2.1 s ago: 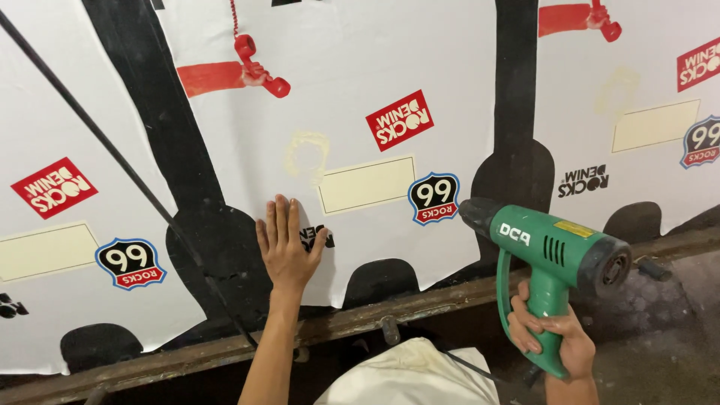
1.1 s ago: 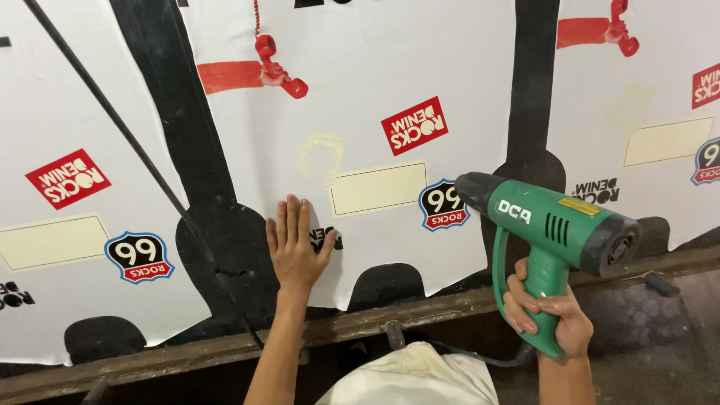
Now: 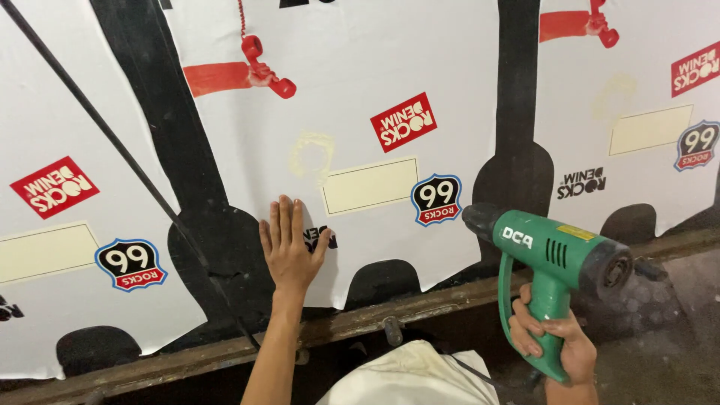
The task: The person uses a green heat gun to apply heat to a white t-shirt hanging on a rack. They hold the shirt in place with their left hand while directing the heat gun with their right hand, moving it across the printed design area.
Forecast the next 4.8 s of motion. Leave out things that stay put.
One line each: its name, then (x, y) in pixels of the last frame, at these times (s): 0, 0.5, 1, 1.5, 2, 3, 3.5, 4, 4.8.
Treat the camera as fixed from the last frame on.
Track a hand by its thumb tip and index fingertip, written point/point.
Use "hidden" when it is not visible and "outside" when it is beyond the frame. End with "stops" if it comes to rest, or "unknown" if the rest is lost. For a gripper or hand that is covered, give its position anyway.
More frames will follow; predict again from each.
green heat gun: (549, 266) (522, 277) (508, 265) (510, 247) (536, 229) (539, 272) (494, 271) (509, 243) (540, 257)
left hand: (330, 227)/(297, 202) (330, 226)/(296, 201) (327, 226)/(297, 202) (326, 227)/(296, 202) (325, 227)/(295, 202) (324, 225)/(297, 201) (319, 225)/(295, 202) (315, 225)/(293, 203) (314, 221)/(294, 198)
right hand: (546, 314)/(524, 296) (523, 329)/(502, 316) (507, 317)/(486, 303) (507, 302)/(487, 286) (529, 282)/(507, 263) (536, 320)/(515, 303) (488, 327)/(470, 309) (496, 298)/(480, 282) (521, 300)/(514, 292)

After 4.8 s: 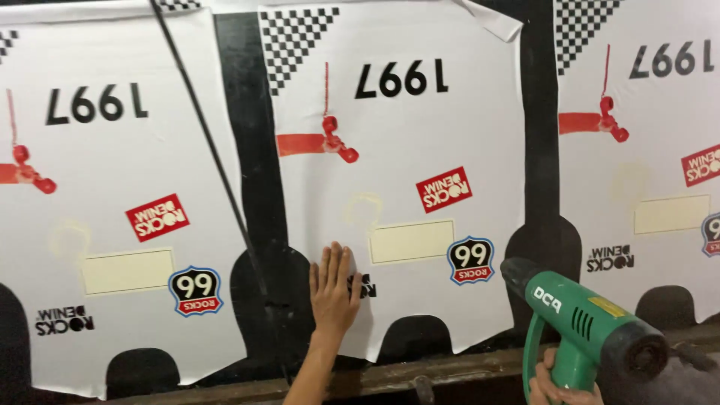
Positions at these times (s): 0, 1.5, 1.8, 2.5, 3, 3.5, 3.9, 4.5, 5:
green heat gun: (575, 330) (230, 330) (276, 333) (166, 374) (125, 344) (152, 353) (143, 366) (148, 381) (152, 387)
black power cable: (241, 225) outside outside stops
left hand: (359, 272)/(346, 249) outside (61, 316)/(37, 290) (65, 306)/(46, 281) (65, 303)/(43, 280) (65, 304)/(42, 281) (62, 309)/(46, 281) (65, 308)/(48, 280) (70, 306)/(46, 280)
right hand: (558, 374)/(551, 365) (210, 397)/(217, 373) (266, 366)/(257, 375) outside (91, 401)/(111, 378) outside/(137, 388) outside/(127, 404) outside outside

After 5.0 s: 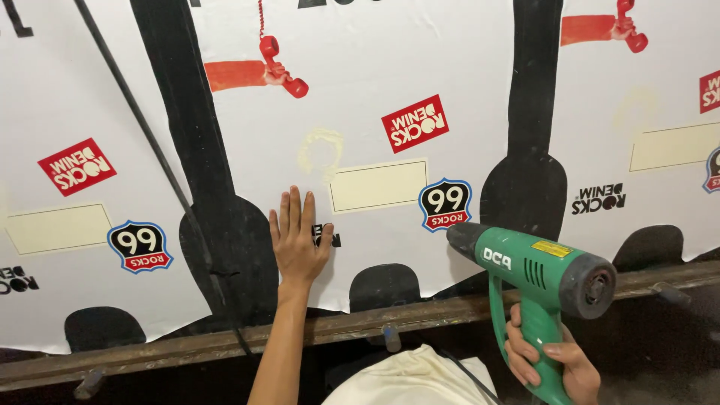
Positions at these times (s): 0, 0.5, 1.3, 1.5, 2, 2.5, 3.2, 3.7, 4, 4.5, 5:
green heat gun: (534, 285) (538, 285) (558, 279) (555, 272) (560, 242) (541, 222) (560, 239) (563, 272) (547, 280) (517, 272) (518, 237)
right hand: (546, 339)/(513, 324) (548, 342)/(517, 325) (566, 335)/(534, 315) (566, 326)/(532, 307) (572, 304)/(533, 275) (563, 284)/(517, 249) (582, 302)/(533, 268) (586, 327)/(535, 296) (572, 337)/(522, 306) (544, 331)/(495, 299) (540, 301)/(495, 265)

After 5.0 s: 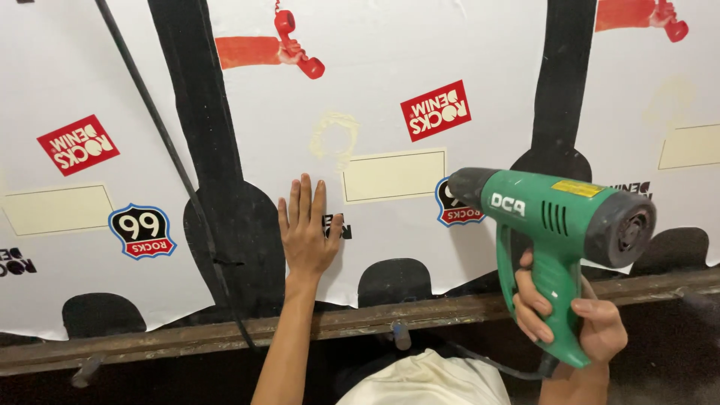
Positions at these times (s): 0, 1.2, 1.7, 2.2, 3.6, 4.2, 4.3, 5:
green heat gun: (552, 233) (594, 274) (537, 265) (592, 228) outside outside outside outside
black power cable: (188, 183) (188, 183) (188, 183) (188, 183) (472, 129) (548, 143) stops
left hand: (339, 213)/(321, 182) (341, 212)/(322, 182) (339, 212)/(322, 182) (341, 212)/(324, 182) (496, 242)/(463, 225) (583, 197)/(573, 171) (586, 193)/(575, 168) (579, 196)/(572, 169)
right hand: (577, 302)/(524, 263) (621, 343)/(562, 305) (567, 330)/(515, 296) (592, 302)/(555, 260) outside outside outside outside

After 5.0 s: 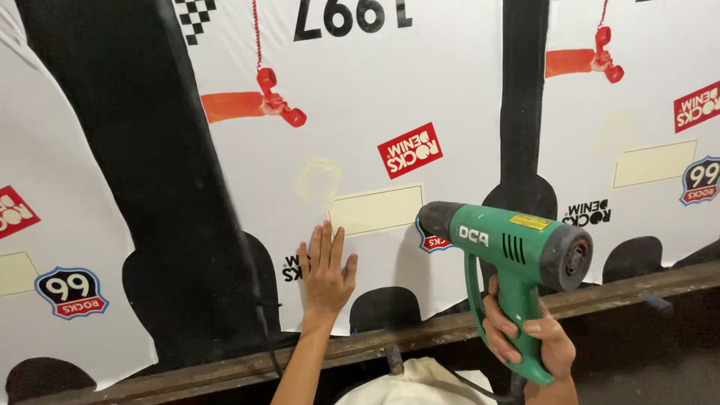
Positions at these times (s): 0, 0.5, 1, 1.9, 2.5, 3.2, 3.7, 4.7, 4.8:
green heat gun: (512, 260) (506, 276) (508, 295) (517, 280) (540, 255) (556, 257) (558, 275) (545, 302) (539, 303)
right hand: (527, 319)/(491, 290) (520, 337)/(486, 302) (521, 357)/(488, 320) (528, 343)/(492, 309) (546, 314)/(515, 282) (562, 315)/(532, 282) (564, 334)/(531, 300) (555, 360)/(525, 329) (551, 358)/(520, 321)

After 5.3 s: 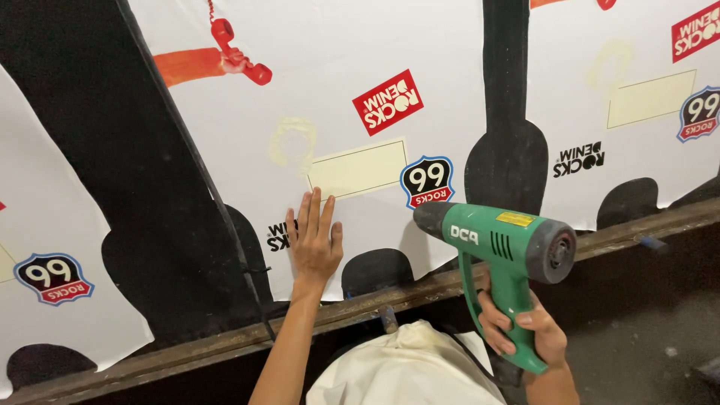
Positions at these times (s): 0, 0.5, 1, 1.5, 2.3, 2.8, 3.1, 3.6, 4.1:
green heat gun: (502, 256) (494, 238) (524, 208) (545, 237) (495, 258) (500, 220) (533, 204) (551, 242) (521, 225)
right hand: (516, 314)/(485, 276) (506, 298)/(473, 267) (529, 268)/(499, 237) (553, 292)/(524, 259) (511, 316)/(479, 275) (512, 281)/(478, 253) (535, 261)/(504, 231) (565, 294)/(528, 268) (537, 287)/(498, 257)

